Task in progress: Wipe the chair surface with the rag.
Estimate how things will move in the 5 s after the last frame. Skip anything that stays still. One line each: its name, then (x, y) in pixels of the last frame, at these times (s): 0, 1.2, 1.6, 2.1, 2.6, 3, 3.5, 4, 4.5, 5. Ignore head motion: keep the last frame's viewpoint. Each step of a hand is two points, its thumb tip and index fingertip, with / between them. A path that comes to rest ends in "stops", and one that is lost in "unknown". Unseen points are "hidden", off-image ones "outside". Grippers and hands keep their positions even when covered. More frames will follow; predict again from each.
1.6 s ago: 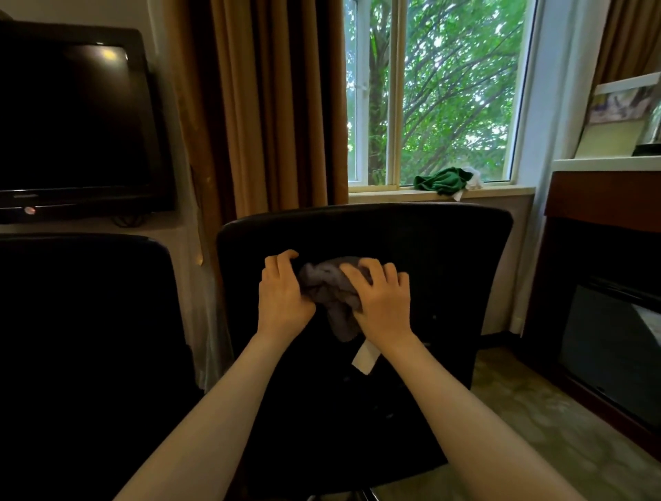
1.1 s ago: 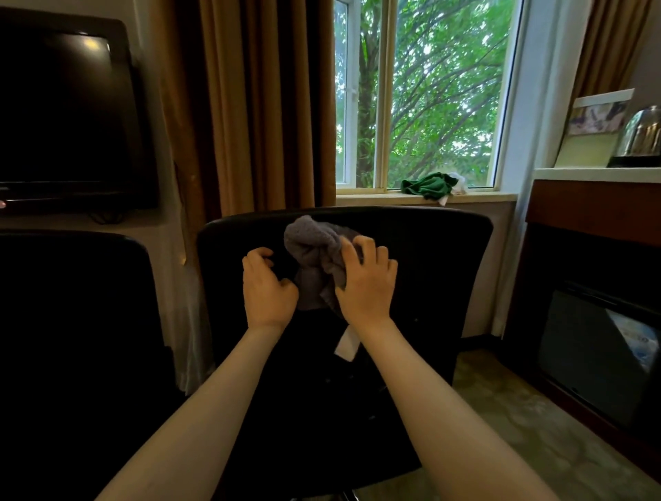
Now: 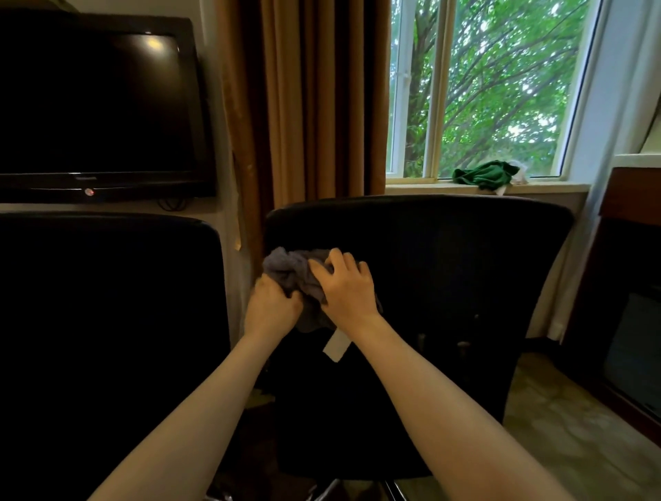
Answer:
gray rag with white tag: (302, 282) (438, 233) (495, 245) (532, 253) (463, 358) (444, 301) (398, 394) (388, 345) (362, 442) (346, 396)
left hand: (297, 292)/(284, 287) (379, 261)/(368, 234) (424, 284)/(440, 258) (418, 292)/(446, 266) (426, 311)/(459, 285) (377, 315)/(397, 305) (385, 390)/(385, 352) (366, 343)/(370, 331) (348, 427)/(353, 414) (319, 396)/(327, 383)
right hand: (322, 305)/(319, 270) (450, 235)/(469, 219) (521, 242)/(539, 228) (545, 260)/(565, 246) (481, 368)/(482, 342) (454, 311)/(469, 288) (410, 418)/(409, 381) (391, 349)/(390, 329) (385, 445)/(366, 414) (359, 398)/(346, 376)

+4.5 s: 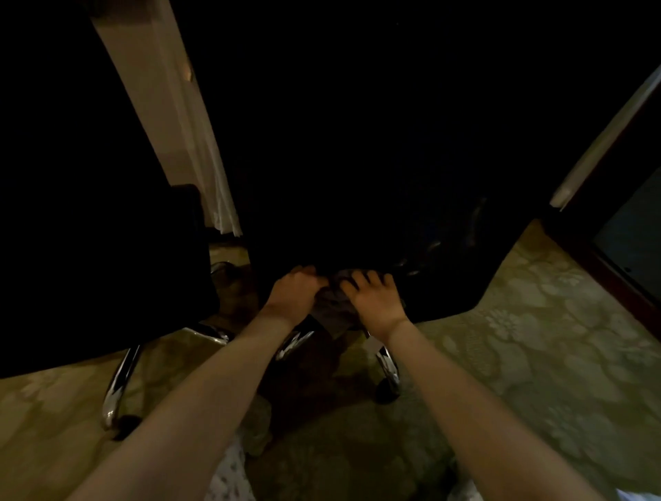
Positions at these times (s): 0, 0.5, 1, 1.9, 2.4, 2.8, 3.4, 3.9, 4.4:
gray rag with white tag: (337, 302) (320, 258) (371, 270) (450, 266) (473, 243) (440, 304) (470, 276) (472, 306) (506, 266)
left hand: (322, 289)/(329, 276) (286, 259)/(297, 245) (343, 272)/(350, 267) (428, 268)/(427, 269) (470, 236)/(476, 223) (434, 286)/(444, 278) (447, 289)/(457, 276) (475, 292)/(479, 286) (497, 267)/(502, 266)
right hand: (362, 305)/(344, 276) (335, 261)/(321, 237) (391, 282)/(379, 253) (453, 290)/(455, 255) (479, 253)/(477, 231) (454, 304)/(448, 283) (467, 284)/(475, 269) (484, 314)/(481, 290) (509, 274)/(518, 253)

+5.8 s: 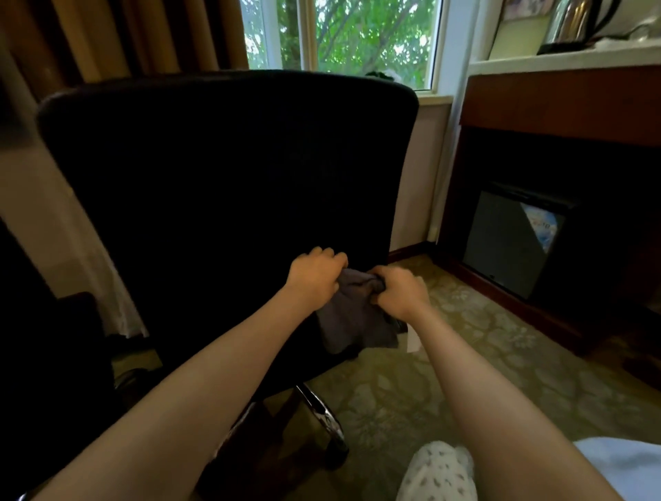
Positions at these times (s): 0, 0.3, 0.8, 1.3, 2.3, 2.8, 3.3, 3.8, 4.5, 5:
gray rag with white tag: (356, 307) (361, 279) (442, 192) (420, 79) (391, 108) (379, 104) (362, 106) (341, 76) (339, 117) (322, 116)
left hand: (337, 276)/(343, 256) (340, 248)/(345, 234) (423, 168)/(428, 161) (394, 72)/(393, 85) (351, 71)/(348, 84) (336, 64)/(332, 71) (331, 60)/(324, 67) (333, 44)/(322, 51) (331, 71)/(319, 81) (324, 69)/(313, 78)
right hand: (371, 289)/(365, 274) (376, 263)/(375, 243) (446, 182)/(444, 173) (433, 77)/(429, 72) (377, 106)/(364, 101) (369, 104)/(364, 98) (365, 104)/(364, 102) (351, 84)/(347, 66) (359, 128)/(355, 122) (328, 107)/(303, 102)

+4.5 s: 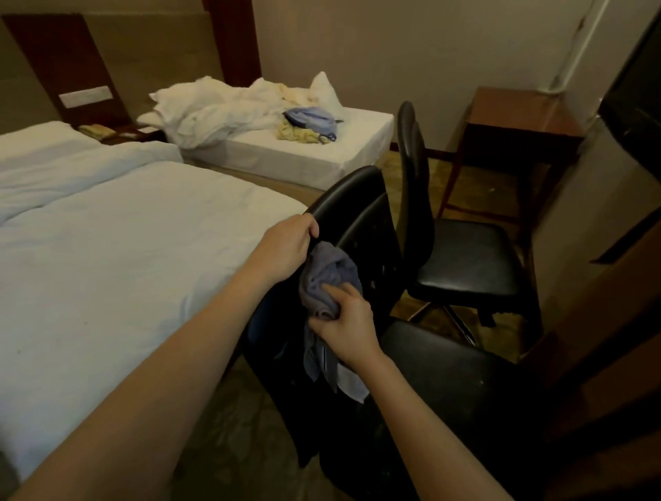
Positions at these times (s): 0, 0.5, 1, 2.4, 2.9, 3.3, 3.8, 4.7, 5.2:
gray rag with white tag: (328, 294) (336, 278) (332, 296) (319, 356) (338, 378) (348, 377) (347, 287) (421, 240) (426, 231)
left hand: (303, 231)/(312, 232) (310, 228)/(315, 228) (278, 268)/(293, 241) (308, 281)/(311, 271) (313, 325)/(311, 291) (322, 319)/(318, 273) (306, 320)/(300, 277) (378, 252)/(367, 212) (388, 246)/(382, 205)
right hand: (311, 316)/(312, 306) (330, 274)/(338, 249) (320, 321)/(316, 288) (285, 388)/(301, 357) (312, 400)/(321, 380) (339, 373)/(344, 364) (327, 302)/(331, 269) (406, 247)/(410, 223) (415, 226)/(424, 203)

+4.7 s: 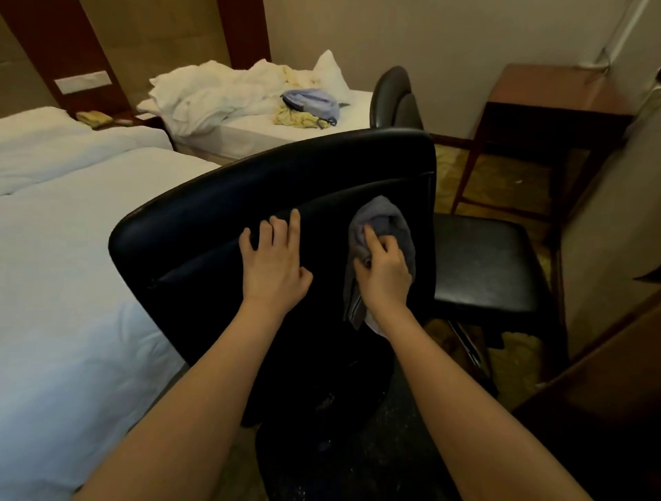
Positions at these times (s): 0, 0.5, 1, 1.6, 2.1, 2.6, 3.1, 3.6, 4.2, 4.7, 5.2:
gray rag with white tag: (379, 246) (383, 233) (423, 204) (421, 203) (447, 226) (435, 197) (411, 246) (372, 343) (393, 313) (342, 378) (354, 391)
left hand: (308, 261)/(290, 203) (322, 253)/(312, 194) (341, 230)/(324, 190) (374, 223)/(369, 170) (389, 228)/(371, 174) (381, 228)/(366, 175) (358, 243)/(339, 183) (347, 248)/(329, 189) (348, 324)/(368, 292) (342, 329)/(360, 295) (325, 357)/(346, 328)
right hand: (357, 254)/(365, 221) (366, 225)/(382, 193) (407, 199)/(414, 174) (396, 191)/(394, 167) (453, 198)/(447, 189) (430, 178)/(427, 162) (399, 242)/(411, 219) (366, 338)/(378, 321) (377, 314)/(391, 294) (330, 382)/(339, 361) (353, 388)/(361, 364)

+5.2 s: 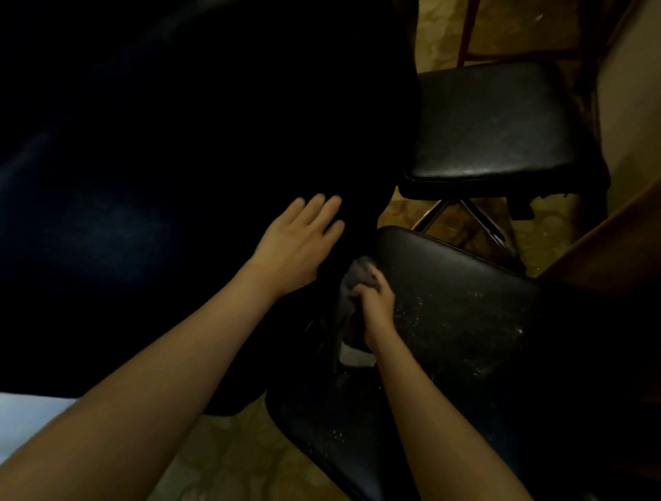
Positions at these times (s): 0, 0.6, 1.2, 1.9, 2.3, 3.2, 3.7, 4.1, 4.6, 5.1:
gray rag with white tag: (357, 297) (311, 361) (315, 404) (342, 334) (332, 353) (294, 412) (320, 438) (328, 458) (315, 433) (315, 451)
left hand: (306, 265)/(326, 223) (263, 380)/(270, 363) (256, 440)/(258, 436) (262, 393)/(253, 375) (253, 414)/(246, 393) (267, 411)/(246, 382) (270, 412)/(244, 390) (270, 421)/(248, 394) (269, 421)/(247, 389) (282, 434)/(285, 410)
right hand: (355, 294)/(361, 266) (306, 355)/(305, 324) (317, 370)/(301, 359) (315, 334)/(320, 313) (307, 358)/(311, 339) (297, 420)/(294, 421) (330, 455)/(304, 450) (340, 470)/(315, 466) (329, 440)/(307, 438) (318, 458)/(303, 455)

